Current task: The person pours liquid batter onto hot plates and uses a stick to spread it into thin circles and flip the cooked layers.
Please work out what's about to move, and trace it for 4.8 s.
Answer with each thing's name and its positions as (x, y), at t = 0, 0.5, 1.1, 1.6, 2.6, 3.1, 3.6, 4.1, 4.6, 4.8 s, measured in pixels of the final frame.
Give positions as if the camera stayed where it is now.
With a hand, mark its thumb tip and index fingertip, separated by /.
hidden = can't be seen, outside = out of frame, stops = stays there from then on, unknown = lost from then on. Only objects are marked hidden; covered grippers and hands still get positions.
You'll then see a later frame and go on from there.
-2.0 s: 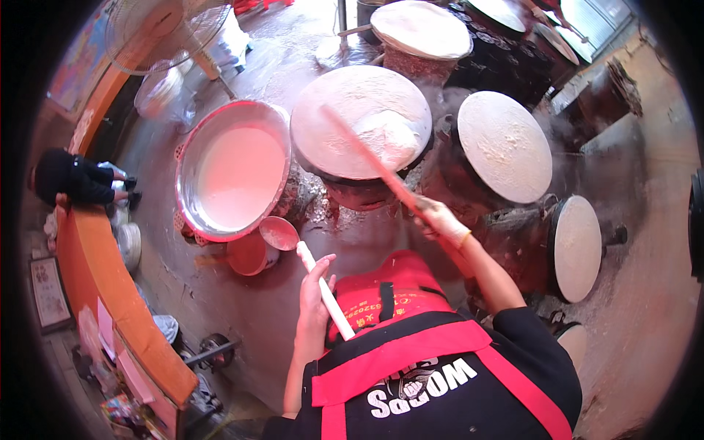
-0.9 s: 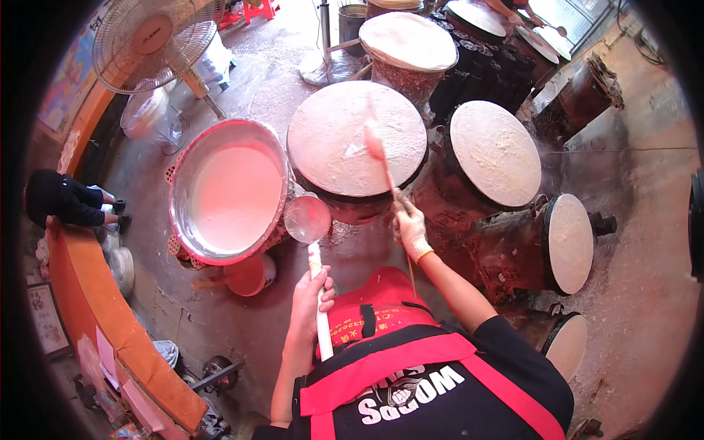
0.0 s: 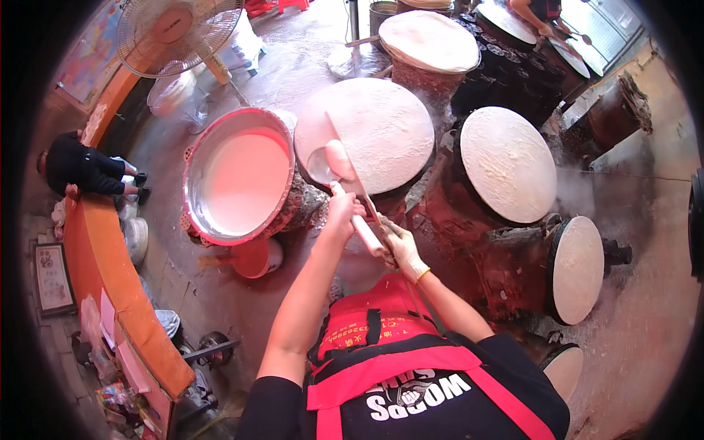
metal ladle with pale handle: (340, 196) (281, 216) (216, 238) (204, 242) (303, 206) (468, 335) (538, 326) (560, 327) (533, 384) (509, 409)
long flat wooden stick: (361, 189) (368, 203) (348, 145) (305, 160) (407, 389) (477, 424) (555, 353) outside outside outside
thin round pancake: (563, 372) (563, 372) (563, 372) (563, 372) (563, 372) (563, 372) (552, 389) (554, 422) outside outside
left hand: (357, 193)/(352, 197) (283, 216)/(290, 220) (220, 241)/(222, 243) (206, 247)/(211, 246) (300, 216)/(303, 216) (463, 330)/(464, 340) (534, 327)/(532, 332) (557, 327)/(556, 332) (536, 382)/(529, 387) (512, 408)/(504, 413)
right hand: (385, 229)/(380, 219) (387, 234)/(387, 220) (349, 150)/(357, 146) (304, 165)/(310, 158) (388, 401)/(397, 402) (456, 425)/(449, 419) (537, 361)/(552, 370) outside outside outside

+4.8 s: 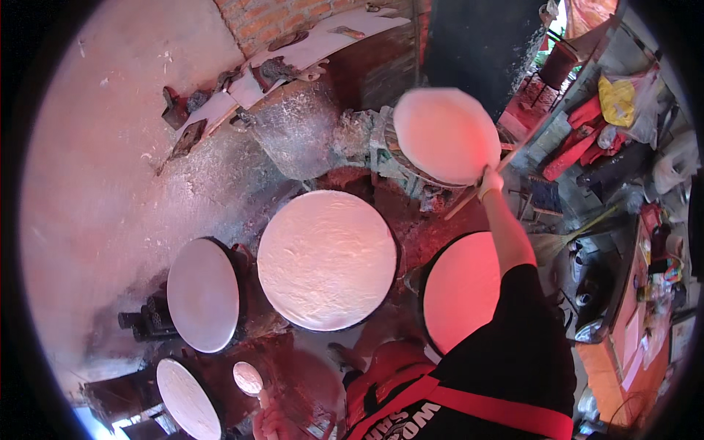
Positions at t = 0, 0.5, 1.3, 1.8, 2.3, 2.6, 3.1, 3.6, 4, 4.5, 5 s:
metal ladle with pale handle: (263, 398) outside outside outside hidden hidden outside (163, 374) (190, 299) (152, 265) (169, 328)
long flat wooden stick: (512, 156) (463, 197) outside outside outside outside outside (185, 347) (245, 288) (240, 288) (221, 301)
left hand: (260, 400)/(268, 390) outside outside outside unknown
right hand: (488, 162)/(485, 166) (451, 192)/(445, 193) outside outside outside outside outside (254, 337)/(225, 334) (258, 298)/(250, 287) (248, 302)/(246, 288) (226, 311)/(224, 306)

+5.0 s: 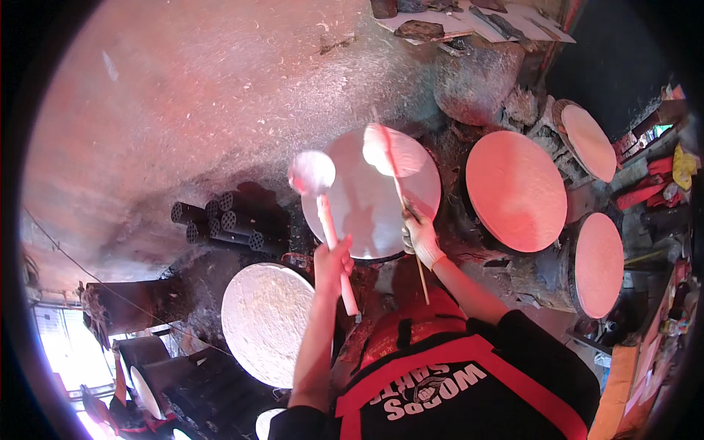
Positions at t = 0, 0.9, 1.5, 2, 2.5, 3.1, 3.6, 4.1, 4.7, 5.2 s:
metal ladle with pale handle: (326, 214) (327, 288) (351, 316) (363, 326) (389, 340) (362, 333) (343, 397) (359, 387) (380, 368) (402, 341)
long flat wooden stick: (401, 200) (421, 193) (398, 183) (401, 161) (371, 182) (448, 226) (324, 242) (402, 246) (421, 238) (440, 212)
left hand: (350, 235)/(344, 249) (358, 300)/(358, 297) (384, 316)/(378, 310) (395, 323)/(388, 318) (423, 336)/(415, 334) (391, 346)/(388, 339) (379, 409)/(371, 399) (391, 404)/(386, 395) (412, 384)/(400, 372) (436, 351)/(435, 345)
right hand: (406, 213)/(400, 208) (434, 210)/(427, 200) (411, 190)/(399, 183) (402, 166)/(394, 164) (408, 184)/(393, 183) (495, 234)/(483, 228) (324, 243)/(325, 231) (403, 251)/(400, 236) (427, 249)/(420, 240) (457, 221)/(446, 213)

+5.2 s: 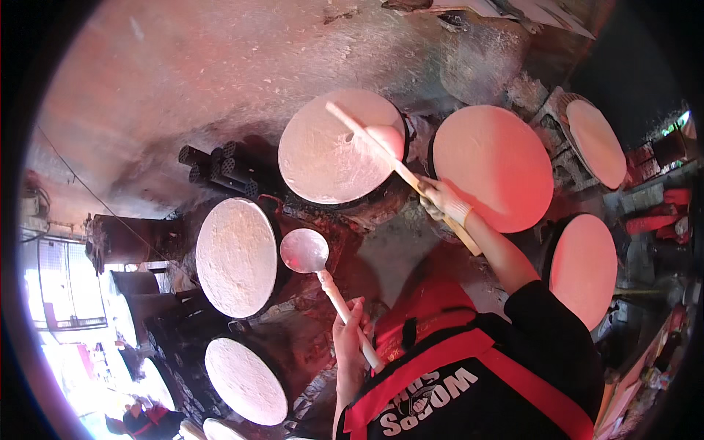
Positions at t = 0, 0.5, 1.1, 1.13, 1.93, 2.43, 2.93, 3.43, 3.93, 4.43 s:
metal ladle with pale handle: (328, 285) (333, 269) (335, 254) (332, 251) (317, 247) (318, 281) (410, 301) (499, 327) (539, 331) (538, 332)
long flat wooden stick: (404, 174) (402, 174) (396, 166) (394, 172) (396, 192) (381, 255) (550, 264) (623, 241) (606, 204) (574, 234)
left hand: (359, 305)/(362, 301) (342, 288)/(349, 282) (340, 265)/(348, 263) (338, 262)/(346, 260) (319, 256)/(324, 256) (324, 293)/(322, 292) (395, 316)/(412, 314) (485, 345)/(500, 338) (527, 356)/(540, 344) (527, 348)/(541, 338)
right hand: (420, 184)/(411, 176) (403, 185)/(400, 175) (408, 178)/(402, 170) (408, 185)/(401, 177) (408, 212)/(406, 198) (405, 296)/(408, 275) (551, 288)/(552, 287) (620, 272)/(619, 269) (608, 227)/(606, 226) (579, 258)/(576, 259)

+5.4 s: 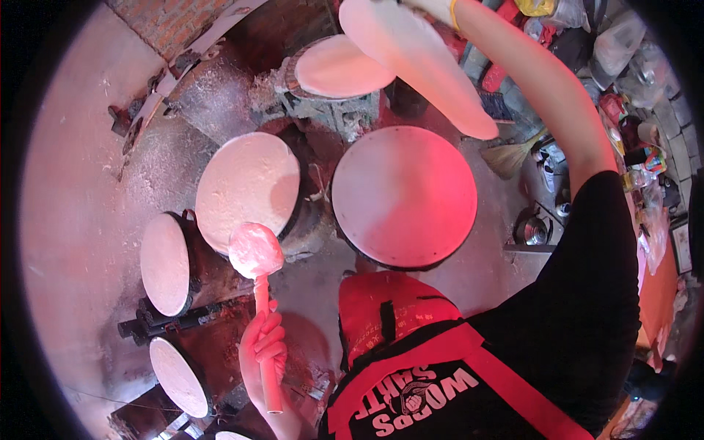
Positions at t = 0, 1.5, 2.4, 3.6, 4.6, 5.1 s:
metal ladle with pale handle: (262, 297) (414, 166) (351, 225) (338, 335) (374, 373) (363, 358)
long flat wooden stick: hidden (465, 166) (464, 210) (438, 212) (433, 218) (465, 224)
thin round pancake: (418, 66) (340, 68) stops
left hand: (259, 315)/(270, 302) (399, 204)/(393, 186) (377, 238)/(379, 250) (365, 339)/(367, 350) (394, 367)/(394, 365) (381, 357)/(381, 351)
right hand: outside (518, 214)/(506, 182) (467, 234)/(463, 221) (451, 223)/(440, 210) (463, 220)/(447, 214) (484, 231)/(470, 221)

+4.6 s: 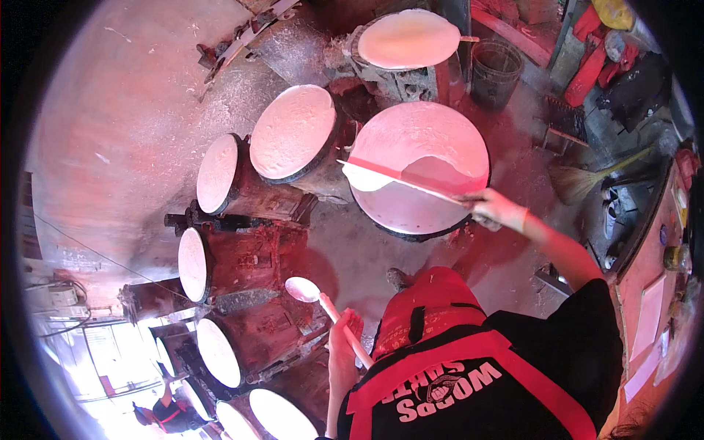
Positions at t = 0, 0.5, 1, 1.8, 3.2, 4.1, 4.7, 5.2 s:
metal ladle with pale handle: (328, 308) (326, 290) (301, 277) (285, 292) (326, 275) (350, 248) (350, 222) (306, 269)
long flat wooden stick: (440, 195) (468, 213) (447, 261) (401, 238) (481, 209) (437, 236) (460, 238) (445, 247)
left hand: (346, 313)/(348, 311) (340, 298)/(346, 294) (312, 288)/(316, 286) (294, 307)/(301, 297) (330, 288)/(338, 286) (350, 265)/(356, 263) (349, 231)/(355, 233) (311, 278)/(310, 280)
right hand: (469, 209)/(457, 197) (484, 228)/(477, 213) (436, 297)/(434, 282) (402, 236)/(408, 225) (469, 229)/(474, 216) (446, 268)/(450, 251) (457, 255)/(459, 237) (447, 276)/(454, 263)

